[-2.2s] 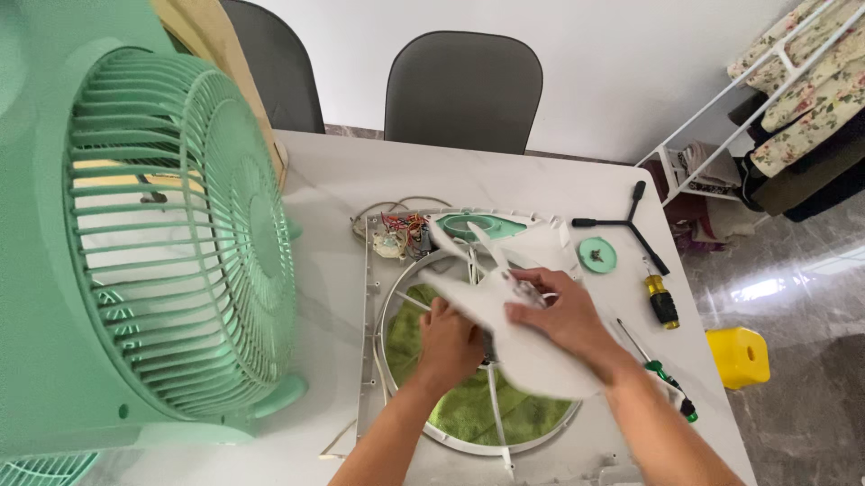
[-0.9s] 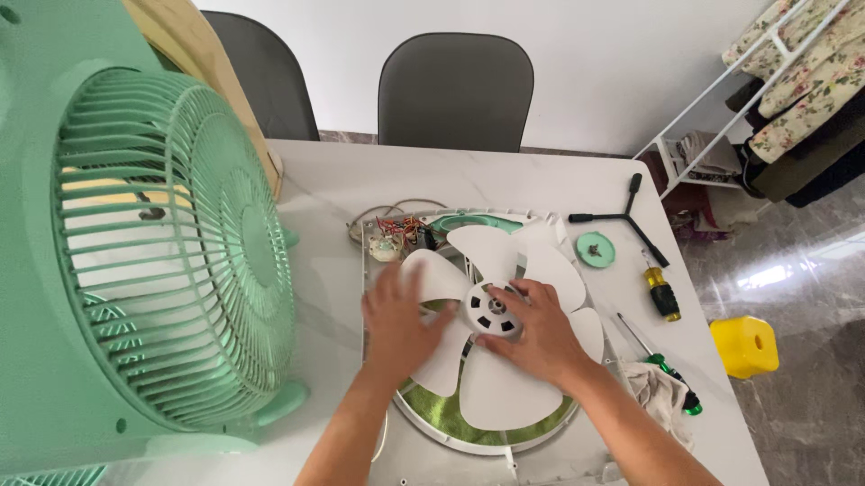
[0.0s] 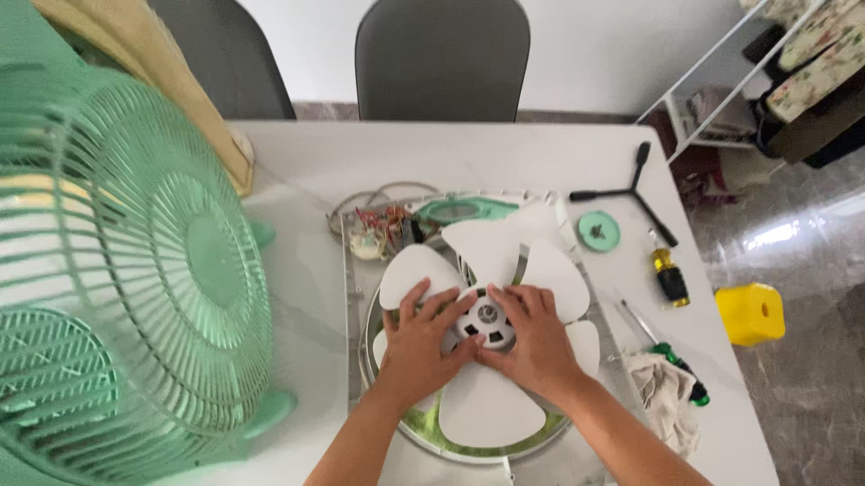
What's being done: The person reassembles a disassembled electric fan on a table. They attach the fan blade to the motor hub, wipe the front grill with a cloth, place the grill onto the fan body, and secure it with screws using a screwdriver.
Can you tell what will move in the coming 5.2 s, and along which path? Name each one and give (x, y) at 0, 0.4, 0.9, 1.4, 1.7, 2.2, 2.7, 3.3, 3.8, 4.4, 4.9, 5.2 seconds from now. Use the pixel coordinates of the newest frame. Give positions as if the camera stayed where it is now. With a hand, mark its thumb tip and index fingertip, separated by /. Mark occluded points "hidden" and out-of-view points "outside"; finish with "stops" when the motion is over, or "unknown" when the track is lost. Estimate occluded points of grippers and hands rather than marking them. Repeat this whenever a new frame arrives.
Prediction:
white fan blade: (487, 319) (485, 319) (477, 325) (508, 319) (508, 319) (508, 319) (508, 319) (508, 319) (490, 310) (483, 310) stops
small metal nut: hidden hidden hidden hidden hidden hidden hidden (593, 247) (490, 289) (490, 302) stops
left hand: (480, 346)/(472, 302) (480, 347)/(472, 301) (479, 344)/(470, 298) (568, 339)/(570, 315) (660, 328)/(661, 313) (654, 292)/(654, 275) (647, 279)/(647, 265) (522, 316)/(512, 288) (508, 330)/(476, 283) (512, 334)/(480, 281) stops
right hand: (475, 354)/(492, 291) (486, 348)/(485, 293) (491, 319)/(484, 312) (623, 307)/(619, 294) (666, 299)/(663, 292) (597, 240)/(596, 238) (585, 238)/(592, 239) (601, 245)/(602, 245) (505, 303)/(494, 290) (504, 308)/(491, 299) (499, 309)/(493, 298) (489, 310)/(503, 306)

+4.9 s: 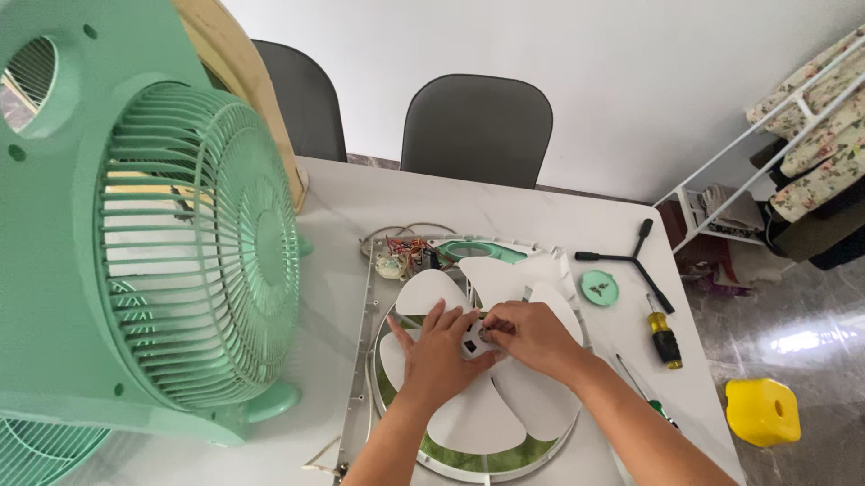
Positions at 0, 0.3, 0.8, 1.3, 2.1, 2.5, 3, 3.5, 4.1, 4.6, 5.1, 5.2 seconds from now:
white fan blade: (478, 340) (477, 342) (485, 340) (486, 342) (486, 342) (486, 347) (516, 371) stops
black Y-shaped socket wrench: (634, 258) (634, 258) (634, 258) (634, 258) (634, 258) (634, 258) (634, 258) (612, 267) (653, 243) (650, 263) (600, 284) (592, 302)
small metal nut: (485, 333) (482, 334) (487, 335) (487, 335) (486, 335) hidden hidden hidden hidden (501, 343) stops
left hand: (500, 361)/(475, 314) (501, 362)/(473, 315) (499, 362)/(476, 318) (499, 362)/(476, 312) (498, 362)/(473, 316) (494, 362)/(475, 314) (569, 329)/(562, 286) (609, 295)/(605, 268) (604, 269)/(604, 241) (559, 283)/(561, 231) (543, 313)/(525, 248) (562, 299)/(550, 242)
right hand: (490, 336)/(486, 326) (482, 335)/(495, 334) (496, 308)/(491, 316) (518, 302)/(515, 329) (504, 311)/(495, 319) (488, 341)/(496, 334) (601, 297)/(601, 295) (618, 279)/(623, 269) (651, 251)/(659, 246) (646, 269)/(653, 278) (597, 304)/(598, 301) (603, 322)/(596, 315)

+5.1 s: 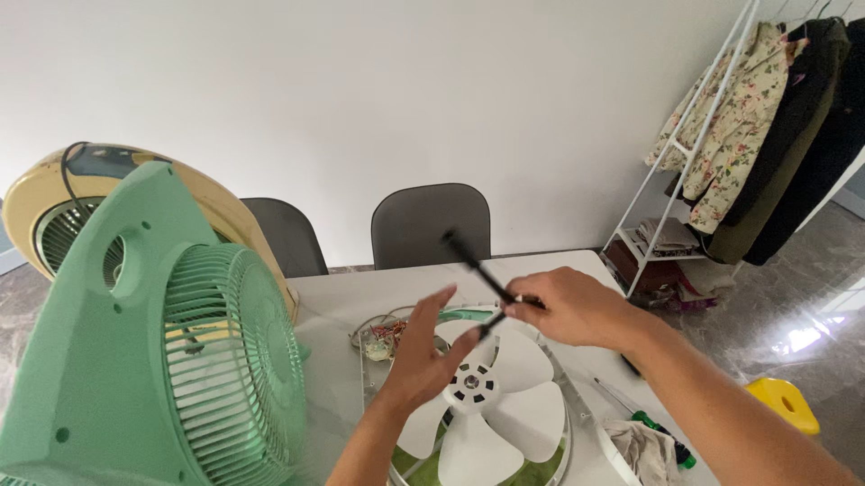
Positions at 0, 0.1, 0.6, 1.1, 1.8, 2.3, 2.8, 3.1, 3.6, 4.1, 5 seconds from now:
black Y-shaped socket wrench: (511, 301) (507, 315) (477, 302) (513, 280) (469, 318) (467, 334) (466, 334) (470, 326) stops
left hand: (475, 334)/(451, 290) (479, 317)/(468, 280) (421, 289)/(445, 294) (459, 380)/(441, 356) (479, 411)/(451, 368) (480, 419)/(454, 370) (480, 424)/(459, 370) (483, 425)/(452, 365) stops
right hand: (512, 316)/(517, 316) (518, 327)/(517, 326) (506, 313)/(521, 293) (501, 278)/(516, 283) (464, 327)/(468, 320) (470, 345)/(469, 340) (467, 346)/(463, 336) (462, 338)/(471, 328) stops

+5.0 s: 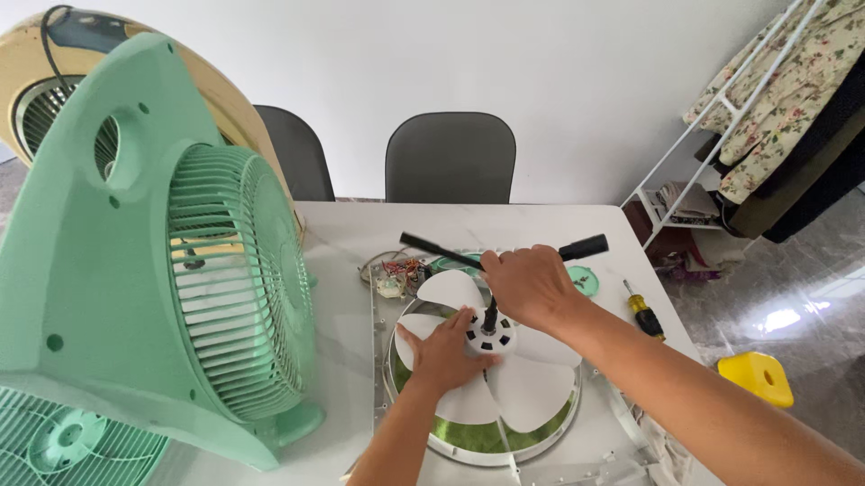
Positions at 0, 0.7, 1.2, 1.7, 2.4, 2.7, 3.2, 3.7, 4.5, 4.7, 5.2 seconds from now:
white fan blade: (489, 336) (490, 334) (490, 321) (467, 322) stops
black Y-shaped socket wrench: (500, 270) (500, 269) (527, 221) (617, 233) (578, 256) (577, 258) (576, 261) (575, 261) (573, 259) (576, 252) (574, 245)
white cloth: (660, 452) (660, 452) (660, 452) (660, 452) hidden hidden hidden hidden hidden hidden (789, 330)
left hand: (499, 363)/(469, 313) (508, 357)/(467, 307) (504, 350)/(468, 299) (571, 278)/(551, 252) (588, 273)/(575, 253) (598, 268)/(584, 248) (596, 265)/(583, 244) (598, 263)/(580, 239) (598, 262)/(581, 238) (597, 260)/(580, 233) (607, 326)/(602, 307)
right hand: (488, 277)/(499, 272) (493, 274)/(499, 272) (520, 223)/(533, 224) (623, 221)/(623, 234) (582, 253)/(586, 258) (581, 254)/(584, 258) (583, 256)/(584, 260) (581, 258)/(583, 259) (581, 258)/(582, 262) (580, 247)/(583, 241) (622, 385)/(606, 353)

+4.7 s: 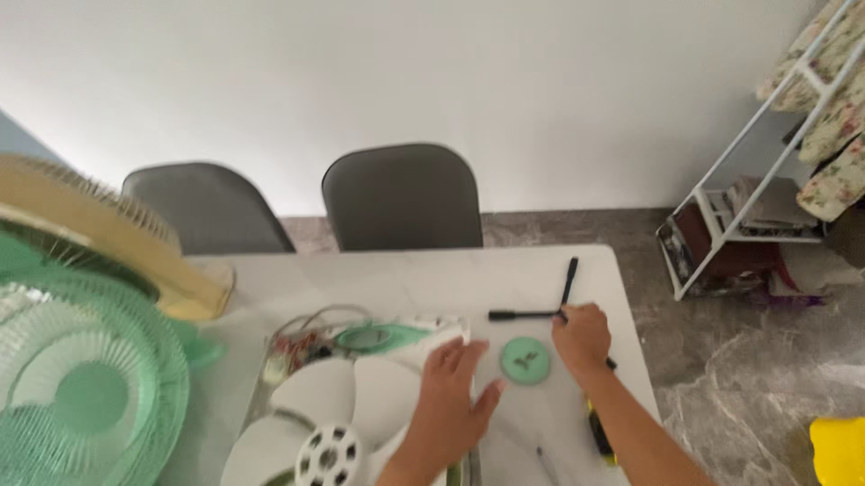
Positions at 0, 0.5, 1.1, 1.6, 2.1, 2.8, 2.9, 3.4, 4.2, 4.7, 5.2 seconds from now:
black Y-shaped socket wrench: (561, 313) (535, 312) stops
mint green fan housing with grill: (84, 378) (84, 378) (84, 378) (84, 378) (84, 378) (78, 428) (86, 423) (88, 428) (77, 438) (62, 436) (55, 423)
left hand: (500, 385)/(484, 343) outside/(469, 472) outside outside outside outside outside outside outside outside outside
right hand: (555, 315)/(562, 306) outside/(552, 476) outside outside outside outside outside outside outside outside outside

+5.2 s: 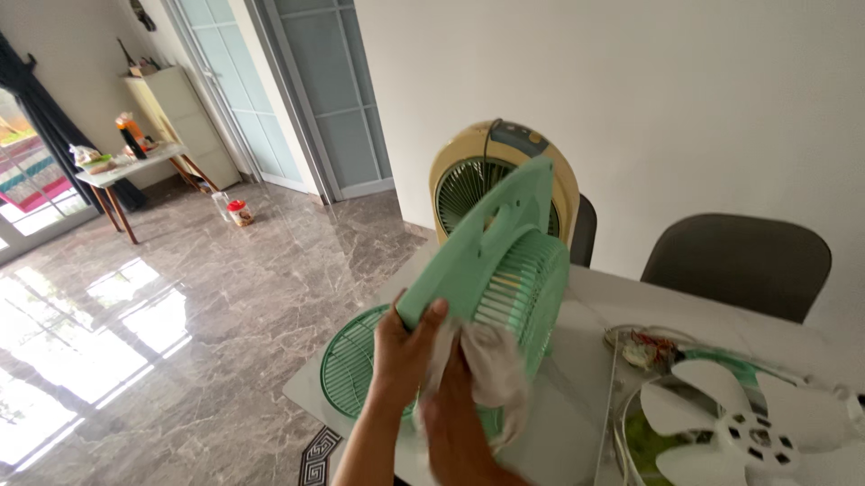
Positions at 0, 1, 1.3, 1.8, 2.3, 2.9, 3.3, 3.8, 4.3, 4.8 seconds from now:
white cloth: (484, 367) (517, 336) (535, 297) (534, 305) (530, 303) (533, 285) (538, 276) (534, 303) (549, 323) (542, 346)
mint green fan housing with grill: (487, 304) (478, 313) (474, 315) (475, 321) (476, 310) (494, 314) (504, 311) (512, 301) (509, 303) (503, 307)
left hand: (441, 300)/(441, 300) (451, 296)/(444, 306) (449, 292)/(439, 288) (498, 256)/(488, 204) (464, 266)/(480, 218) (476, 267)/(471, 211) stops
right hand: (437, 374)/(448, 322) (520, 268)/(529, 244) (530, 253)/(525, 247) (514, 258)/(512, 240) (522, 268)/(526, 247) (528, 249)/(520, 231) (547, 249)/(547, 232) (535, 299)/(542, 272) (540, 291)/(546, 271) (551, 305)/(539, 288)

